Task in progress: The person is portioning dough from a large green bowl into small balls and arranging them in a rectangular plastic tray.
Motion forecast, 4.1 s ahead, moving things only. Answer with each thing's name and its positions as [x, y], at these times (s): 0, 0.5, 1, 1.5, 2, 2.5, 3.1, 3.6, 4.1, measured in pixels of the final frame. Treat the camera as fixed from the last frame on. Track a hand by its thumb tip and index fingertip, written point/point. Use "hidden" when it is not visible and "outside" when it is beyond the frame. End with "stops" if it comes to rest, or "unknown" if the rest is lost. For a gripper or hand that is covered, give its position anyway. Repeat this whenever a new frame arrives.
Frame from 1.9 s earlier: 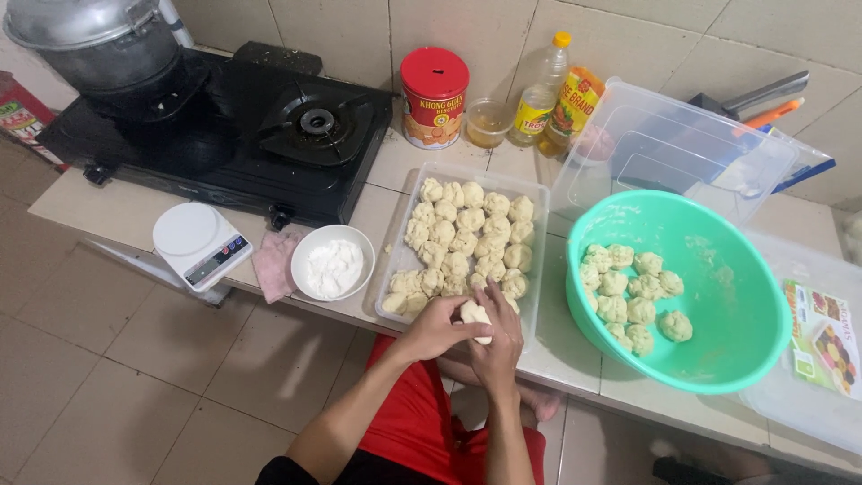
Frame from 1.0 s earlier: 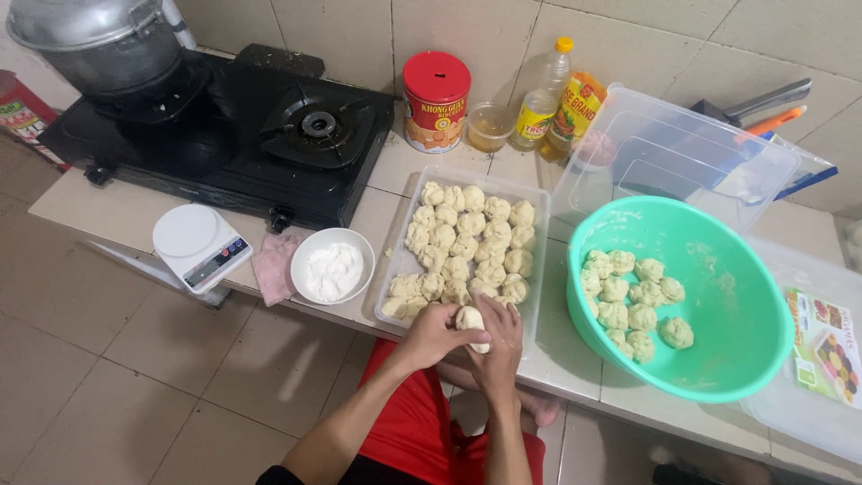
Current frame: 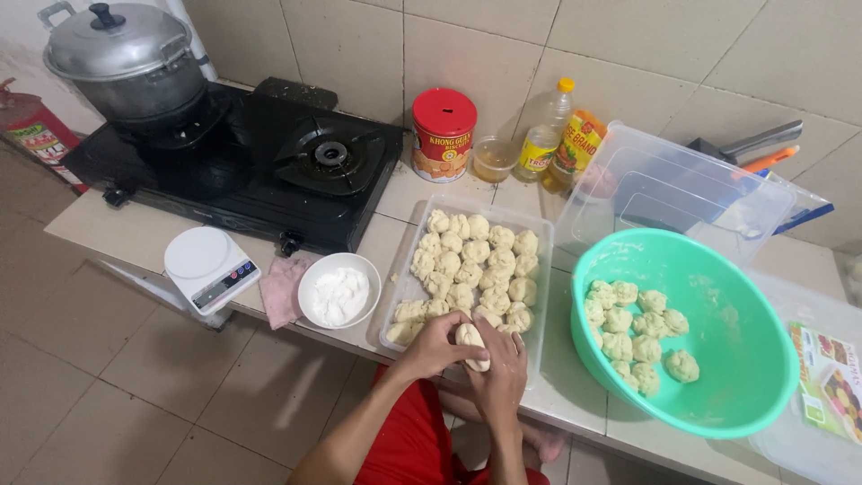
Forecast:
pale dough ball: [471, 345] [472, 353] [474, 350] [474, 353] [476, 353] [471, 354] [480, 353] [515, 361] [446, 329]
left hand: [489, 354]/[484, 330] [489, 360]/[474, 358] [487, 354]/[478, 340] [487, 363]/[481, 351] [485, 350]/[472, 356] [489, 354]/[482, 353] [474, 352]/[473, 360] [467, 330]/[483, 333] [448, 308]/[458, 302]
right hand: [464, 353]/[476, 319] [465, 358]/[476, 317] [470, 350]/[484, 320] [457, 356]/[484, 320] [462, 354]/[491, 321] [460, 353]/[485, 324] [467, 351]/[478, 323] [537, 334]/[513, 355] [508, 368]/[502, 332]

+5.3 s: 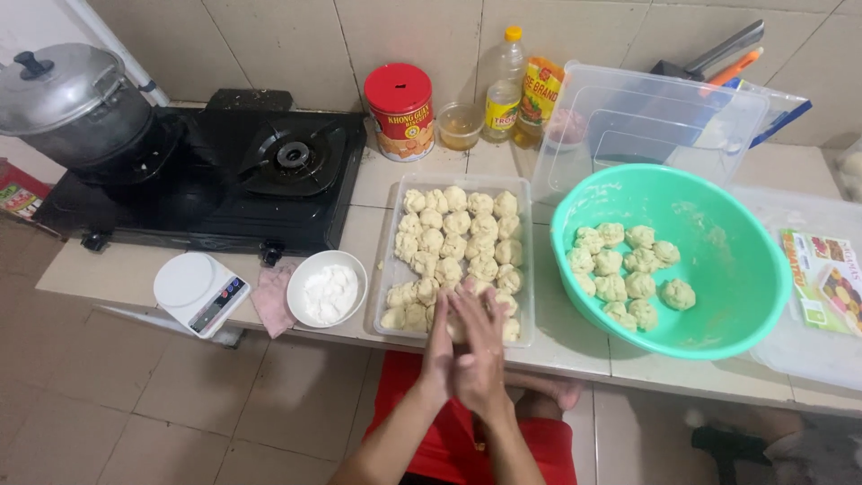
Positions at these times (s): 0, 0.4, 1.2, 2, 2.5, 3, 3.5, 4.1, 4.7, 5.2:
pale dough ball: [457, 337] [465, 342] [451, 335] [468, 349] [481, 359] [466, 359] [469, 361] [484, 360] [463, 340] [462, 337]
left hand: [442, 298]/[476, 284] [440, 311]/[480, 295] [439, 296]/[456, 313] [446, 317]/[509, 308] [444, 326]/[489, 298] [415, 316]/[439, 269] [411, 325]/[440, 272] [445, 318]/[472, 291] [451, 304]/[467, 309] [465, 316]/[480, 313]
right hand: [473, 360]/[453, 302] [494, 341]/[481, 313] [497, 354]/[487, 314] [475, 383]/[465, 321] [484, 364]/[485, 304] [471, 385]/[462, 316] [490, 374]/[472, 317] [525, 315]/[494, 358] [525, 380]/[512, 332] [541, 353]/[523, 339]

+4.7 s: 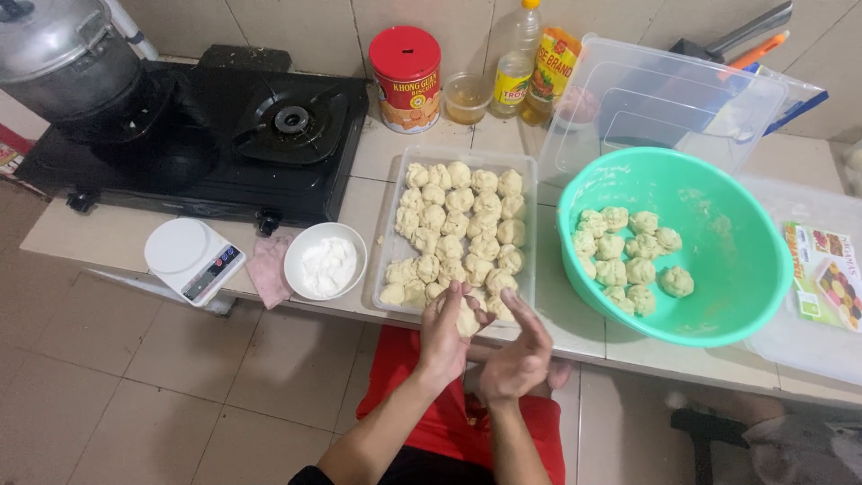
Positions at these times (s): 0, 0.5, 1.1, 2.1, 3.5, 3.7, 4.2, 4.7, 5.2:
pale dough ball: [466, 319] [466, 316] [500, 345] [483, 337] [458, 305] [447, 324] [487, 351] [458, 308] [504, 352]
left hand: [456, 283]/[471, 289] [471, 295]/[485, 293] [442, 296]/[494, 280] [446, 295]/[509, 307] [454, 279]/[464, 280] [432, 269]/[447, 307] [453, 301]/[485, 277] [445, 288]/[464, 288] [474, 321]/[518, 308]
right hand: [531, 362]/[519, 314] [546, 335]/[528, 321] [531, 374]/[490, 328] [502, 346]/[481, 313] [544, 311]/[507, 295] [549, 314]/[510, 302] [509, 365]/[490, 345] [497, 379]/[487, 303] [551, 401]/[512, 338]

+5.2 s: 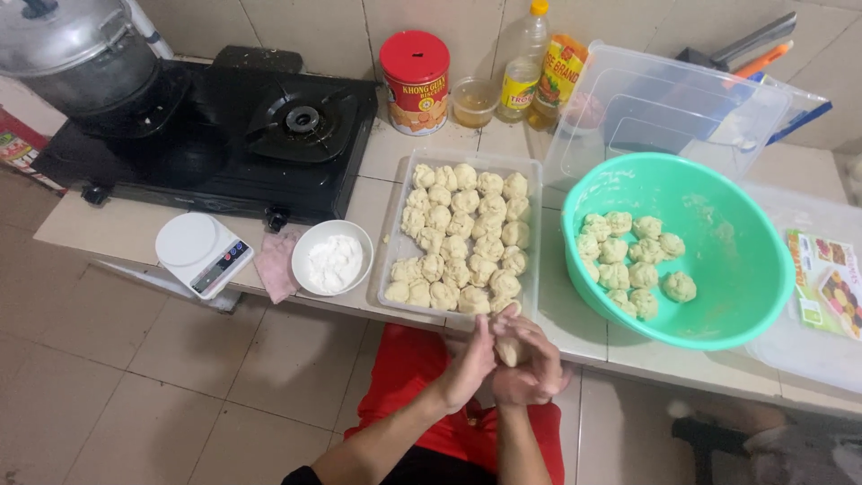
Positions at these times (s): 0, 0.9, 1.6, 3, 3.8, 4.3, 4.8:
pale dough ball: [508, 349] [461, 321] [446, 315] [459, 327] [468, 309] [466, 301] [473, 309]
left hand: [478, 318]/[522, 307] [448, 274]/[465, 284] [447, 274]/[454, 299] [458, 287]/[469, 290] [458, 274]/[476, 261] [491, 304]/[488, 278] [490, 307]/[494, 293]
right hand: [553, 398]/[516, 335] [525, 343]/[500, 308] [532, 310]/[512, 299] [542, 373]/[534, 323] [447, 326]/[473, 278] [452, 325]/[476, 287] [464, 323]/[477, 295]

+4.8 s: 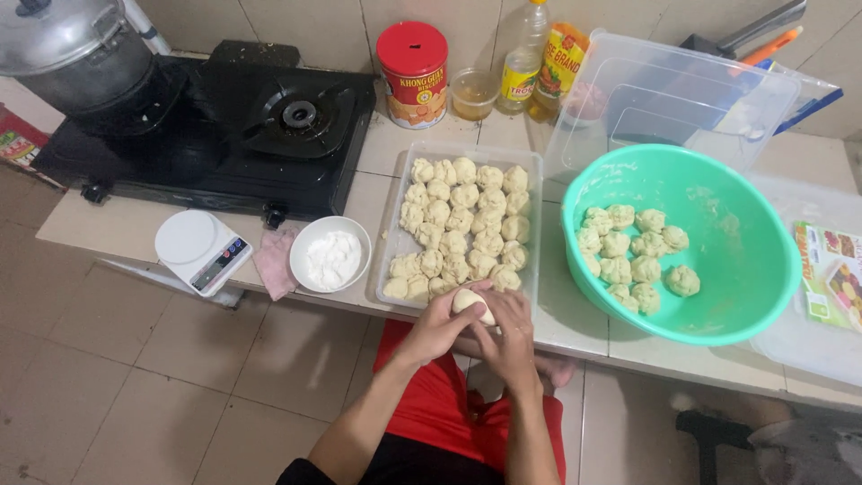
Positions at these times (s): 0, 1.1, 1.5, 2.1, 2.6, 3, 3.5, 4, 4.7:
pale dough ball: [473, 306] [475, 310] [475, 285] [481, 284] [477, 287] [483, 294] [474, 291] [468, 287] [469, 299]
left hand: [490, 304]/[494, 289] [490, 324]/[487, 289] [481, 289]/[480, 280] [482, 286]/[483, 282] [482, 278]/[469, 292] [480, 275]/[463, 298] [489, 289]/[470, 296] [477, 284]/[465, 288] [469, 277]/[459, 295]
right hand: [464, 320]/[477, 291] [474, 315]/[477, 294] [473, 297]/[479, 276] [488, 287]/[487, 273] [478, 291]/[481, 283] [478, 292]/[483, 305] [488, 290]/[490, 311] [469, 301]/[470, 308] [463, 308]/[472, 314]

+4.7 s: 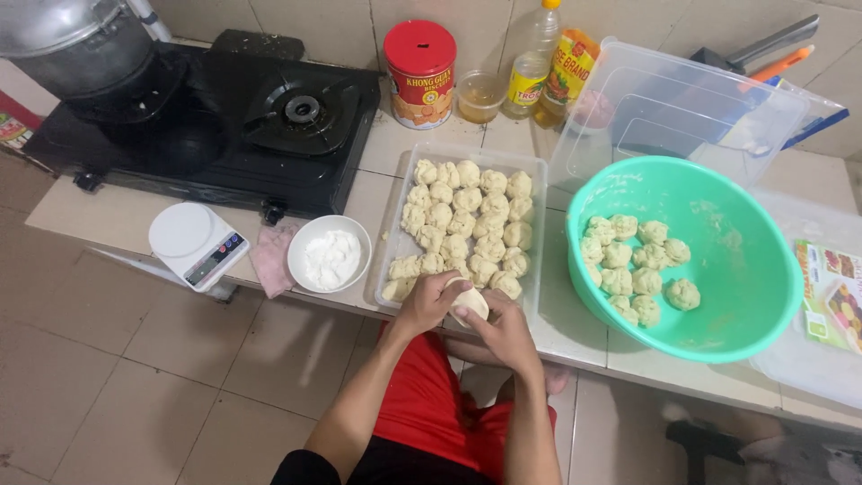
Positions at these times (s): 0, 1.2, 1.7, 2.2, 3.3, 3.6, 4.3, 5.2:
pale dough ball: [469, 302] [484, 284] [485, 293] [487, 292] [479, 285] [478, 289] [470, 287] [467, 286]
left hand: [470, 279]/[458, 297] [482, 294]/[480, 278] [478, 287]/[481, 276] [489, 316]/[488, 283] [481, 286]/[477, 284] [490, 299]/[482, 286] [489, 301]/[482, 270] [488, 296]/[477, 274]
right hand: [462, 311]/[471, 316] [491, 291]/[495, 271] [502, 291]/[492, 279] [487, 292]/[490, 280] [480, 294]/[489, 278] [482, 297]/[488, 288] [477, 306]/[483, 280] [474, 301]/[476, 286]

